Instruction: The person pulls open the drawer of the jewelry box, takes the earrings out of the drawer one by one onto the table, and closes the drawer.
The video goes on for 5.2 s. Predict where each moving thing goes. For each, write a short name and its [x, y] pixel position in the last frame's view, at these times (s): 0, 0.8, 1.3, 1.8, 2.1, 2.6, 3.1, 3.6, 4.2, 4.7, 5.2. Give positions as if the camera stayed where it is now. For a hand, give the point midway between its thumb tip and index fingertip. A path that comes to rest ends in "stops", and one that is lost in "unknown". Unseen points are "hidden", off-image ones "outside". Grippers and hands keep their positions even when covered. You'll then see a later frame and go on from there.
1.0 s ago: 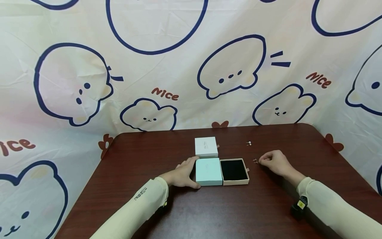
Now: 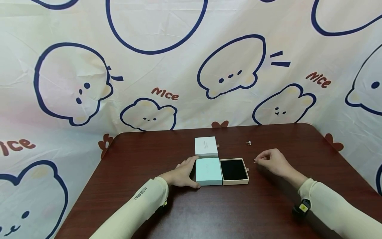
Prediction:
right hand: [252, 160] [248, 164] [246, 167] [245, 169] [245, 169] [243, 170] stops

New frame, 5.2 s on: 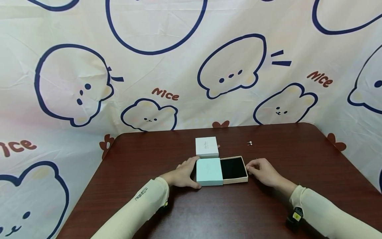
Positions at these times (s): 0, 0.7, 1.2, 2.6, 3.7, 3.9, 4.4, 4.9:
right hand: [242, 169] [241, 170] [240, 170] [237, 170] [235, 170] [234, 170] [232, 170] [231, 170]

